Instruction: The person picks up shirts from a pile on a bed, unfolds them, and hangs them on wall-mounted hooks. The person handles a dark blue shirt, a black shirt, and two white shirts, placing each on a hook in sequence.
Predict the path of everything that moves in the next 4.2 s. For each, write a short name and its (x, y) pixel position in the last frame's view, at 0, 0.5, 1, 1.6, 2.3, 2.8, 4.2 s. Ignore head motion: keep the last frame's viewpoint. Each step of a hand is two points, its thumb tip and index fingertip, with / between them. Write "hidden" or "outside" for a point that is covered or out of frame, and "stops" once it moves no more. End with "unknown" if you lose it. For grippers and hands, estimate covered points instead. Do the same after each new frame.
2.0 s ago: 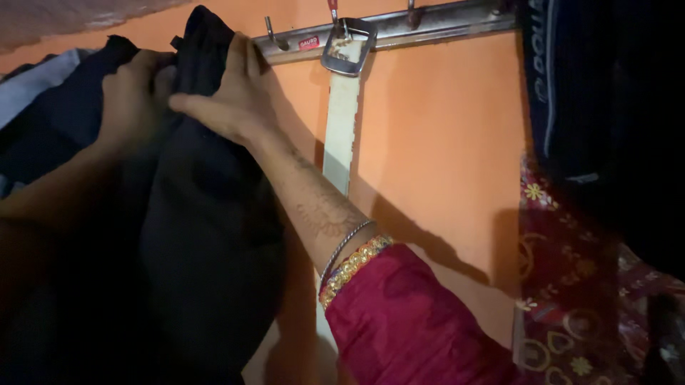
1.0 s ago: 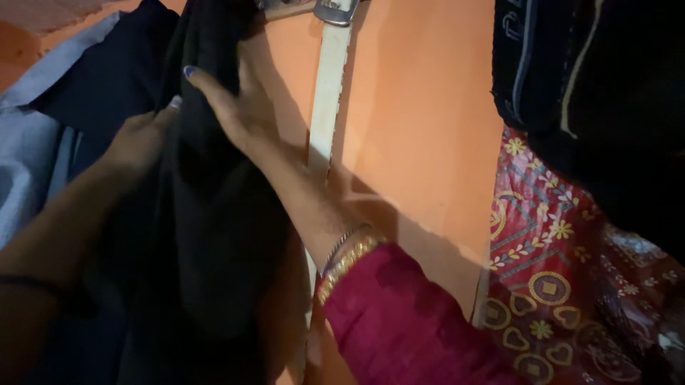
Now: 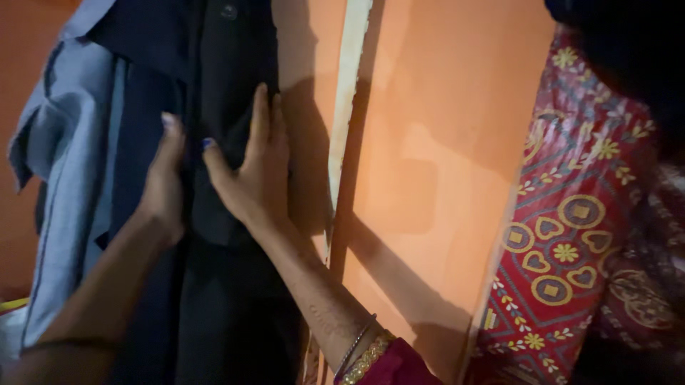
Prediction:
black shirt: (230, 192) (232, 204) (231, 205) (237, 204) (239, 246) (247, 251) (247, 251)
left hand: (182, 130)/(204, 138) (193, 189)/(196, 170) (191, 192)/(192, 175) (200, 259)/(201, 255) (185, 320)/(160, 312) (122, 358)/(79, 298) unknown
right hand: (203, 145)/(263, 84) (203, 174)/(246, 121) (203, 178)/(246, 127) (213, 268)/(219, 220) (234, 338)/(205, 304) (150, 361)/(129, 322) unknown

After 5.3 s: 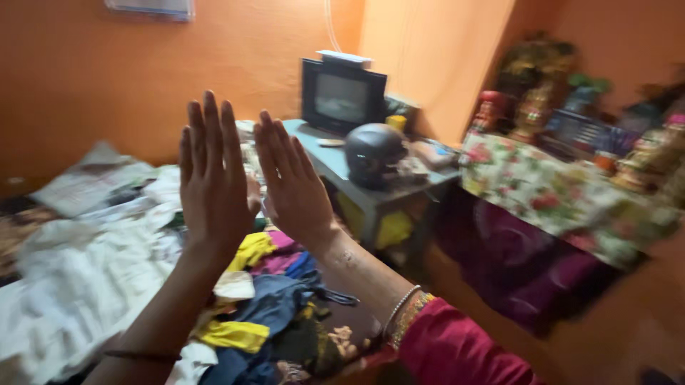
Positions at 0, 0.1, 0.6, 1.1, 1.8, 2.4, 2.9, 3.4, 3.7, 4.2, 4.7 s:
white shirt: (102, 273) (102, 273) (102, 273) (102, 273) (102, 273) (102, 273) (70, 250) (71, 256) (80, 265) (70, 254) (67, 250)
left hand: (240, 168)/(219, 104) (209, 174)/(183, 112) (39, 169)/outside outside outside (46, 229)/(24, 213) (78, 249)/(73, 236) (77, 264)/(70, 255) (86, 272)/(91, 271) (43, 260)/(28, 261) (23, 245)/(21, 248)
right hand: (272, 181)/(261, 127) (243, 187)/(229, 133) (89, 210)/(48, 155) (16, 211)/outside (66, 216)/(52, 179) (66, 233)/(65, 208) (68, 239)/(67, 216) (70, 239)/(62, 224) (72, 257)/(61, 223) (72, 271)/(73, 240) (53, 266)/(70, 238)

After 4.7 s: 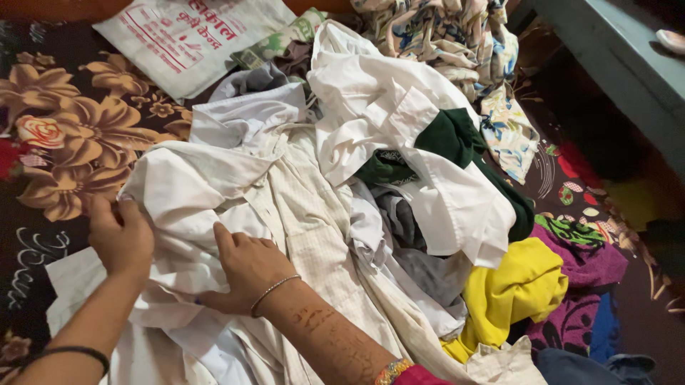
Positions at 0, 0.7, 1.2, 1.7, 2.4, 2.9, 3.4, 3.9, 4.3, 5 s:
white shirt: (230, 262) (267, 281) (264, 305) (297, 367) (339, 315) (466, 295) (646, 335) outside hidden outside
left hand: (128, 199)/(124, 201) (226, 367)/(228, 336) outside unknown
right hand: (208, 298)/(226, 221) (285, 243)/(274, 236) outside unknown

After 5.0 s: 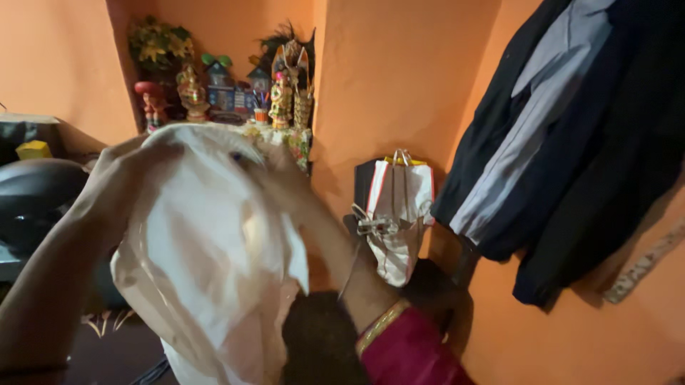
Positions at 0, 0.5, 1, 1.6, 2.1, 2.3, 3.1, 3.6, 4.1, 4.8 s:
white shirt: (219, 273) (242, 325) (235, 309) (247, 308) (317, 335) (362, 322) (543, 235) (532, 204) (543, 155) (624, 98)
left hand: (173, 152)/(188, 152) (222, 206)/(231, 218) (221, 182)/(234, 190) (231, 194)/(230, 180) (305, 200)/(313, 187) (354, 198)/(367, 182) (536, 130)/(535, 134) (535, 95)/(526, 121) (556, 69)/(557, 85) (649, 24)/(638, 37)
right hand: (237, 160)/(229, 147) (244, 204)/(249, 209) (257, 168)/(252, 188) (295, 193)/(299, 193) (323, 191)/(320, 182) (366, 184)/(361, 178) (579, 113)/(556, 120) (579, 89)/(558, 101) (584, 42)/(578, 60) outside

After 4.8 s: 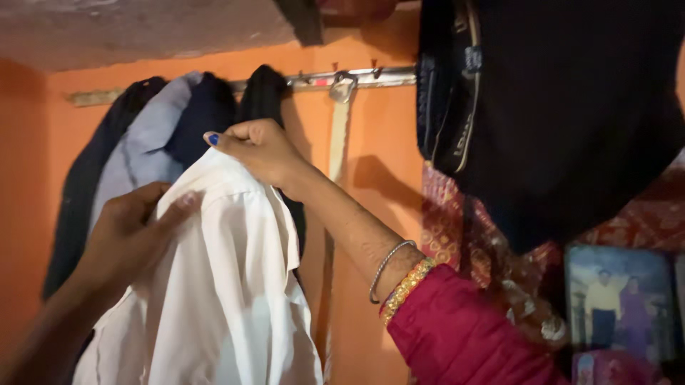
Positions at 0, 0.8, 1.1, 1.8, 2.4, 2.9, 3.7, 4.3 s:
white shirt: (214, 294) (305, 204) (298, 191) (288, 161) (282, 176) (279, 169) (282, 175) (278, 195)
left hand: (193, 197)/(192, 208) (288, 124)/(286, 131) (285, 99)/(279, 104) (287, 47)/(284, 52) (295, 65)/(291, 61) (286, 35)/(284, 32) (286, 58)/(282, 56) (288, 85)/(285, 80)
right hand: (211, 138)/(222, 163) (308, 130)/(309, 114) (313, 127)/(304, 105) (322, 68)/(306, 50) (316, 84)/(310, 71) (297, 56)/(298, 48) (314, 83)/(311, 64) (308, 86)/(312, 77)

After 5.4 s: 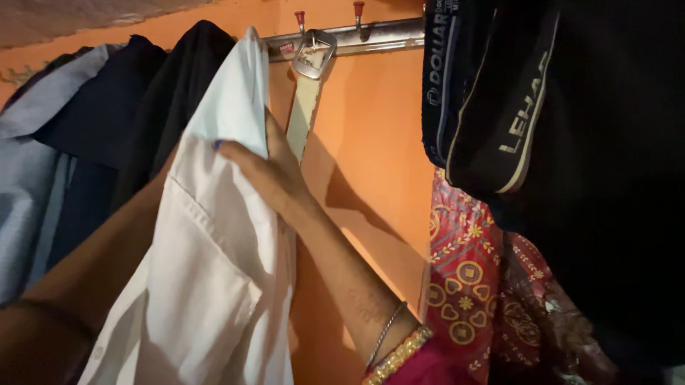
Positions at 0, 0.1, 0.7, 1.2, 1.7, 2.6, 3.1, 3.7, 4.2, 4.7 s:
white shirt: (209, 262) (207, 270) (229, 314) (229, 341) (228, 363) outside outside outside stops
left hand: (226, 146)/(226, 138) (222, 154)/(226, 145) (230, 219)/(211, 177) (224, 267)/(217, 254) (212, 339)/(220, 312) outside outside unknown
right hand: (222, 144)/(244, 103) (223, 162)/(247, 117) (242, 228)/(270, 169) (236, 306)/(253, 268) (243, 371)/(262, 340) outside outside outside unknown

